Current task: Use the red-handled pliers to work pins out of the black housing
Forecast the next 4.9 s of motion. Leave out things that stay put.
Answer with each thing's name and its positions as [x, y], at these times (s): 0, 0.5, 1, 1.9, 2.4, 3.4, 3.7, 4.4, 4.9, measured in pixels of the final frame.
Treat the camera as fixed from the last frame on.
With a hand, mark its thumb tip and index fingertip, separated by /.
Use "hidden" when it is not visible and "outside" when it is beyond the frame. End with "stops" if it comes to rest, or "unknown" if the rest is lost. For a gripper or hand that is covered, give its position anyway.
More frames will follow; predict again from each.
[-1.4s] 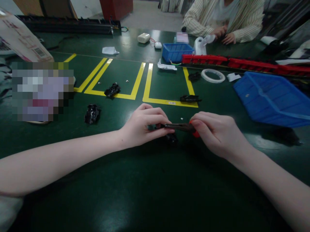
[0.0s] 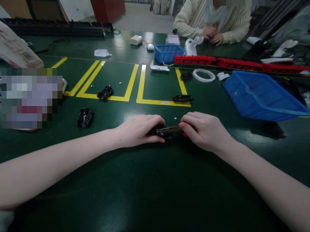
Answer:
black plastic housing: [159, 132] [159, 132] [159, 131] [159, 131] [158, 132] [158, 130] [158, 127] [157, 127] [156, 125]
left hand: [164, 142]/[162, 127] [163, 140]/[160, 127] [164, 140]/[160, 127] [164, 138]/[159, 128] [164, 139]/[159, 129] [164, 139]/[159, 126] [164, 136]/[158, 123] [163, 135]/[158, 124] [163, 133]/[159, 121]
right hand: [179, 123]/[183, 129] [179, 124]/[184, 129] [178, 124]/[184, 129] [180, 122]/[184, 129] [179, 124]/[184, 129] [176, 125]/[182, 129] [174, 126]/[181, 129] [184, 139]/[184, 118] [190, 138]/[193, 123]

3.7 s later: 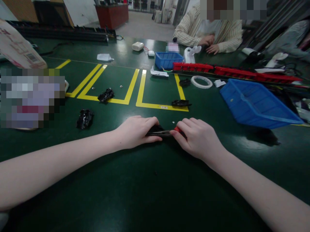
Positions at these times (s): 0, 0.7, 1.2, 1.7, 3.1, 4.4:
red-handled needle-nose pliers: [176, 131] [179, 134] [184, 135] stops
left hand: [161, 139]/[156, 127] [161, 139]/[156, 127] [161, 136]/[157, 124] [161, 136]/[157, 124] [158, 136]/[159, 123] [159, 137]/[165, 121]
right hand: [171, 130]/[178, 133] [181, 143]/[181, 122] [187, 143]/[189, 128] [186, 144]/[188, 130] [183, 143]/[184, 128] [186, 143]/[184, 129]

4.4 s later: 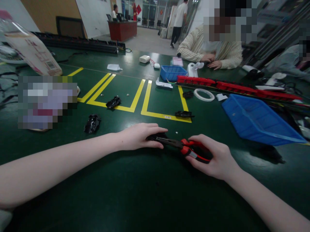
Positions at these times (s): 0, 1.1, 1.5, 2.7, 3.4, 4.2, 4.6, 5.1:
left hand: [162, 146]/[169, 130] [164, 147]/[151, 136] [164, 147]/[153, 134] [163, 149]/[156, 135] [164, 150]/[155, 137] stops
right hand: [188, 155]/[187, 140] [186, 155]/[187, 139] [187, 153]/[189, 138] [189, 154]/[190, 140] [191, 155]/[187, 140] [192, 154]/[187, 141] [195, 152]/[190, 140] [186, 156]/[188, 140]

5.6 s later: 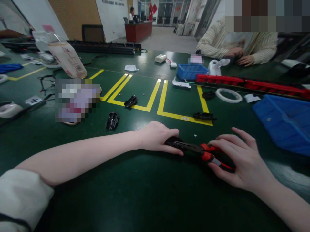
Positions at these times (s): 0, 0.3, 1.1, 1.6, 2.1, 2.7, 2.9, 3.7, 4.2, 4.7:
right hand: [211, 160]/[209, 146] [212, 161]/[210, 146] [211, 161]/[209, 147] [209, 163]/[209, 149] [209, 163]/[209, 154] [210, 166]/[210, 160] [208, 166]/[208, 156] [207, 164]/[208, 144] [210, 163]/[214, 143] [211, 161]/[213, 145]

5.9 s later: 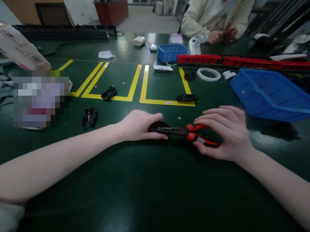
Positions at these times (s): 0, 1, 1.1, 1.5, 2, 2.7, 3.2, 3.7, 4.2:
right hand: [194, 140]/[193, 126] [195, 140]/[196, 125] [195, 140]/[196, 125] [192, 140]/[194, 126] [196, 139]/[198, 124] [193, 142]/[190, 125] [192, 140]/[184, 121] [187, 144]/[185, 115] [196, 144]/[193, 121]

